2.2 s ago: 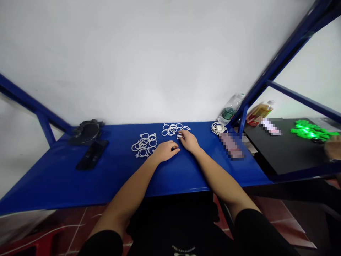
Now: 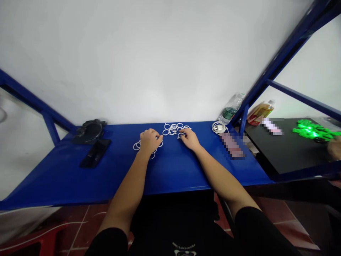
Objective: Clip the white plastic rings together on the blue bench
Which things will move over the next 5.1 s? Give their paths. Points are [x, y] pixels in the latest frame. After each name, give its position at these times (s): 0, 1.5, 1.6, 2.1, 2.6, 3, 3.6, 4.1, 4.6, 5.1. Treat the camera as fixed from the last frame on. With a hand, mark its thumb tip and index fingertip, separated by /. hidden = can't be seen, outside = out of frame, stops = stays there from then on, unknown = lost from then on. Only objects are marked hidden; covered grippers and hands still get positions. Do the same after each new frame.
white plastic ring: [182, 136] [174, 144] [174, 144] [159, 145] [164, 152] stops
white plastic ring: hidden [186, 129] [186, 129] [186, 129] [179, 132] [169, 138] [165, 141] [166, 139] [159, 142] hidden
left hand: [162, 134]/[159, 138] [174, 142]/[173, 145] [175, 142]/[173, 145] [164, 134]/[157, 141] [172, 139]/[172, 134] [168, 136]/[169, 133] [161, 136]/[166, 137] [164, 137]/[168, 137] [158, 134]/[163, 136] [167, 136]/[168, 134]
right hand: [183, 135]/[179, 132] [177, 142]/[174, 143] [177, 142]/[174, 143] [186, 134]/[185, 127] [181, 135]/[178, 136] [173, 142]/[170, 143] [177, 139]/[175, 129] [176, 138]/[174, 134] [177, 137]/[175, 134] [178, 137]/[174, 137]

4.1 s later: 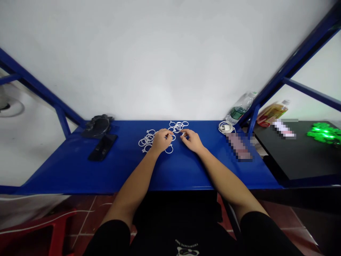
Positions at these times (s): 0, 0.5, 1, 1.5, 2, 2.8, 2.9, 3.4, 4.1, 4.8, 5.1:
white plastic ring: [172, 137] [164, 140] hidden hidden hidden hidden hidden hidden hidden hidden hidden
white plastic ring: hidden hidden hidden [182, 134] [183, 139] [176, 141] stops
left hand: [169, 135]/[173, 135] [163, 132]/[168, 134] [172, 134]/[173, 132] [178, 139]/[178, 133] [173, 137]/[171, 133] [169, 132]/[171, 131] [169, 131]/[171, 131] [168, 134]/[170, 134] stops
right hand: [181, 137]/[179, 132] [182, 136]/[180, 133] [183, 136]/[180, 136] [185, 137]/[181, 141] [184, 139]/[177, 134] [181, 137]/[177, 133] [181, 137]/[179, 135] [186, 132]/[186, 133] [188, 140]/[182, 137] [187, 141]/[184, 141] [189, 136]/[186, 136]

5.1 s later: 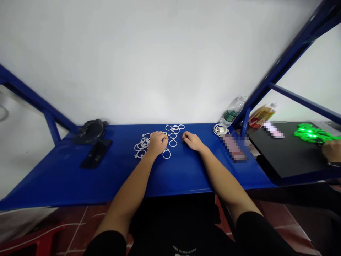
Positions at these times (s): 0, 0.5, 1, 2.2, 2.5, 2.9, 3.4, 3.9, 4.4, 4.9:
white plastic ring: [173, 136] [173, 136] [173, 136] [167, 135] [165, 130] [162, 127] [160, 129] [160, 133] [161, 133] [163, 131]
white plastic ring: [185, 138] [187, 134] [187, 134] [179, 137] [178, 138] [169, 138] [169, 138] [169, 138] [169, 138] hidden
white plastic ring: hidden hidden hidden hidden hidden [176, 131] [176, 131] [179, 138] [181, 139] [181, 136]
left hand: [164, 138]/[167, 141] [162, 137]/[167, 139] [160, 136]/[164, 133] [165, 138]/[167, 137] [165, 133]/[166, 132] [164, 133]/[167, 129] [165, 132]/[164, 129] [167, 133]/[164, 137] [168, 133]/[165, 140] [166, 133]/[167, 131]
right hand: [185, 139]/[182, 138] [185, 139]/[181, 141] [186, 138]/[182, 139] [182, 142]/[173, 138] [181, 143]/[173, 132] [182, 138]/[177, 131] [177, 141]/[171, 132] [178, 139]/[177, 138] [183, 137]/[178, 139] [184, 138]/[178, 140]

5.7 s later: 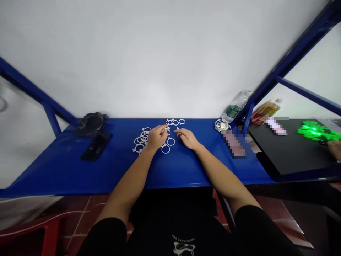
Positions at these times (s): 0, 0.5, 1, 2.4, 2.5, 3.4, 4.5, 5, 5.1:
white plastic ring: hidden hidden hidden [184, 130] [181, 130] [174, 137] [168, 128] stops
white plastic ring: [182, 122] [182, 122] [182, 122] [195, 130] stops
left hand: [165, 130]/[169, 126] [164, 132]/[168, 131] [165, 131]/[169, 129] [166, 130]/[169, 129] [169, 130]/[171, 128] [176, 136]/[176, 137] [163, 128]/[164, 125] stops
right hand: [181, 135]/[173, 133] [182, 134]/[174, 133] [180, 136]/[174, 128] [183, 128]/[178, 126] [181, 127]/[175, 124] [173, 140]/[175, 139] [180, 134]/[177, 134] [183, 135]/[179, 138] [183, 135]/[178, 138]

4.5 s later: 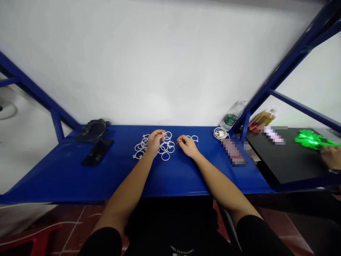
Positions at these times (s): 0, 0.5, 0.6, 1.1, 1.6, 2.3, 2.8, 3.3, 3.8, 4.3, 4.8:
white plastic ring: [168, 135] [167, 135] [167, 135] [160, 138] hidden hidden hidden hidden hidden hidden hidden
white plastic ring: [181, 141] [178, 140] [178, 140] [173, 142] [173, 142] hidden hidden hidden hidden hidden hidden
white plastic ring: [188, 138] [188, 138] [188, 138] [188, 138] [188, 138] [175, 142] [175, 137] [172, 137] [168, 135] stops
white plastic ring: [194, 138] [194, 138] [194, 138] [194, 138] [194, 138] [181, 140] [180, 137] [185, 132] stops
left hand: [163, 135]/[164, 132] [165, 135]/[165, 134] [164, 136]/[165, 135] [158, 137]/[163, 138] [156, 136]/[161, 136] [174, 146]/[178, 141] [174, 143]/[178, 139] [171, 137]/[171, 135] [169, 137]/[171, 134] [168, 139]/[171, 137] [165, 140]/[171, 138]
right hand: [179, 141]/[177, 141] [182, 143]/[178, 146] [183, 142]/[177, 145] [179, 142]/[175, 133] [197, 140]/[192, 135] [185, 142]/[182, 143] [183, 143]/[178, 139] [184, 137]/[184, 129] [184, 135]/[181, 134] [184, 136]/[180, 135] [187, 138]/[182, 139]

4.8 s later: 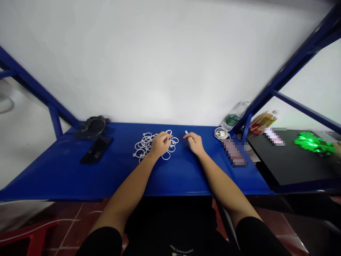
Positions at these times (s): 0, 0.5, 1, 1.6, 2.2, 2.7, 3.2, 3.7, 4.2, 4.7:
pile of white plastic rings: [147, 146] [147, 146] [147, 146] [157, 145] [152, 140] [148, 141] [147, 139] [139, 140] stops
white plastic ring: [166, 155] [166, 155] [166, 155] [166, 155] [156, 150] hidden hidden hidden hidden hidden
white plastic ring: [186, 133] [184, 132] [178, 139] hidden hidden hidden hidden hidden hidden hidden
white plastic ring: hidden hidden hidden hidden hidden hidden [161, 128] [159, 128] [160, 127] [168, 133]
left hand: [167, 139]/[172, 137] [165, 138]/[170, 141] [162, 135]/[167, 132] [156, 161]/[146, 139] [154, 146]/[150, 135] [172, 151]/[169, 136] [172, 143]/[170, 135] [161, 138]/[160, 134] [161, 134]/[163, 129] [163, 138]/[169, 135]
right hand: [189, 137]/[183, 138] [188, 140]/[181, 138] [182, 141]/[177, 136] unknown

